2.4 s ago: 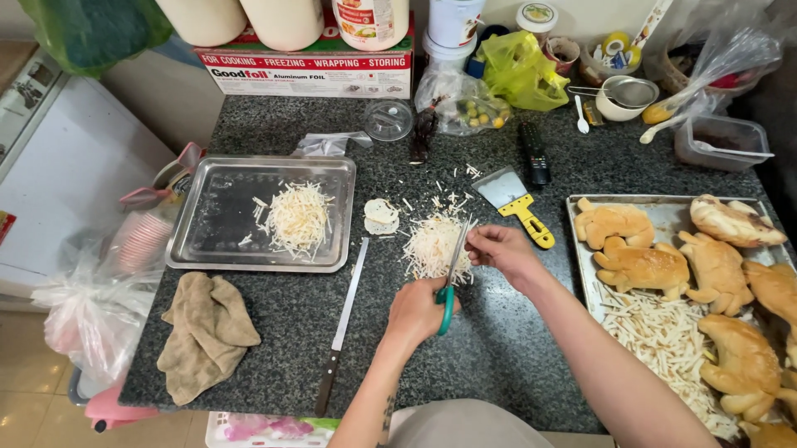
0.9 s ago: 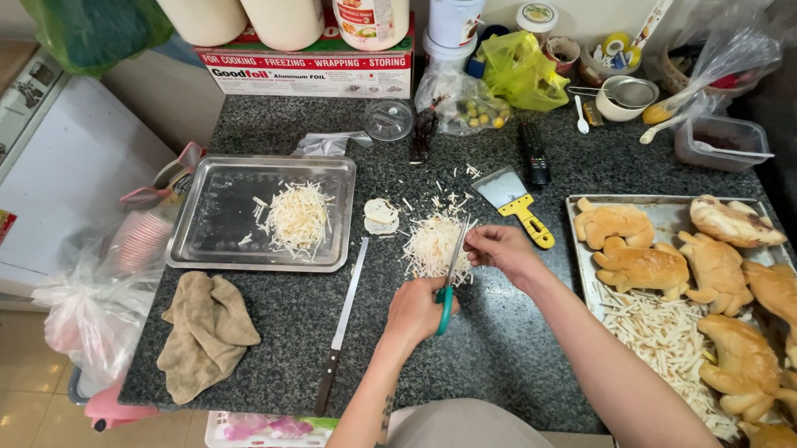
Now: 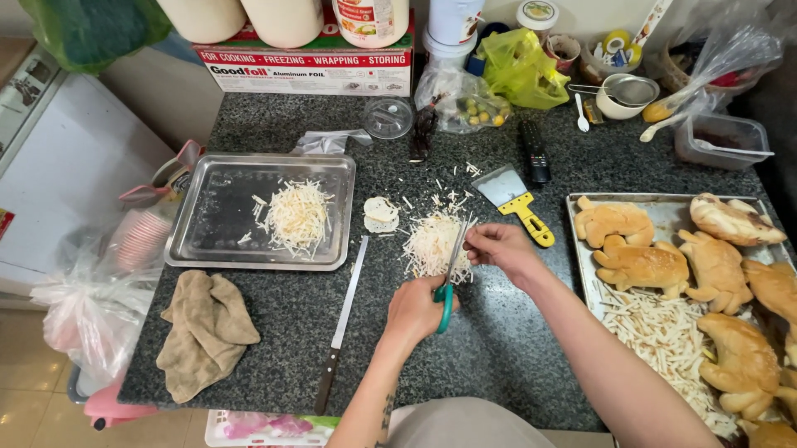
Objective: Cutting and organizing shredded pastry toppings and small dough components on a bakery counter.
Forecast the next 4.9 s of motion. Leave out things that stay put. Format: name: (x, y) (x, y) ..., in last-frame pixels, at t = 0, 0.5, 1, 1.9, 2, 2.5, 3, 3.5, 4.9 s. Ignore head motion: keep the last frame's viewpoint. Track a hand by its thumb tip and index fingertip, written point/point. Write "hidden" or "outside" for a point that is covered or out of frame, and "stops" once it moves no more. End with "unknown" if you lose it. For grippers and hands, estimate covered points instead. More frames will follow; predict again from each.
green-handled scissors: (450, 274) (449, 273) (450, 274) (451, 274) (451, 275) (450, 274) (453, 276) (452, 277) (470, 345)
left hand: (459, 302)/(448, 302) (458, 302)/(455, 294) (459, 305)/(451, 303) (459, 305)/(450, 306) (458, 306)/(450, 305) (459, 304)/(454, 298) (463, 304)/(456, 300) (459, 308)/(459, 290) (460, 370)/(456, 339)
right hand: (468, 235)/(467, 236) (467, 237)/(466, 240) (467, 234)/(467, 236) (466, 234)/(464, 235) (466, 235)/(464, 235) (468, 236)/(467, 238) (469, 234)/(469, 234) (469, 238)/(469, 237) (555, 272)/(548, 273)

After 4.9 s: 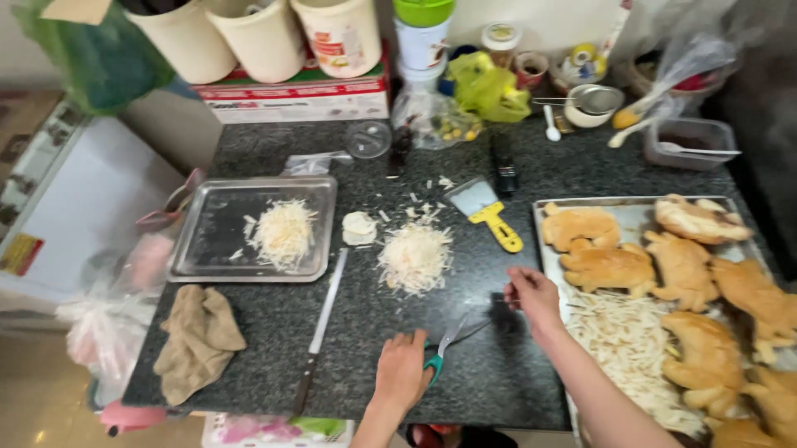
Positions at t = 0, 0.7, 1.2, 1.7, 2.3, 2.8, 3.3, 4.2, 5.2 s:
green-handled scissors: (443, 347) (492, 357) stops
long serrated knife with dark handle: (321, 330) (324, 334) (325, 318) (343, 276) (369, 271) (385, 277) (389, 279) (340, 285) (194, 298)
yellow-handled metal scraper: (484, 213) (483, 218) (504, 221) (472, 309) (442, 284) (451, 287) (452, 288) (446, 284) (270, 220)
heap of white dough shreds: (415, 256) (415, 256) (415, 256) (415, 256) (414, 255) (414, 252) (413, 253) (412, 255) (198, 227)
left hand: (427, 369)/(422, 339) (335, 371)/(317, 344) (320, 368)/(321, 355) (332, 308)/(333, 298) (364, 308)/(369, 294) (365, 310)/(370, 298) (368, 313)/(373, 299) (331, 308)/(333, 297) (197, 337)/(194, 329)
right hand: (514, 273)/(509, 274) (504, 247)/(520, 227) (512, 259)/(524, 260) (488, 326)/(497, 327) (459, 298)/(461, 295) (470, 303)/(468, 298) (471, 303)/(469, 301) (467, 300)/(464, 297) (277, 217)/(286, 217)

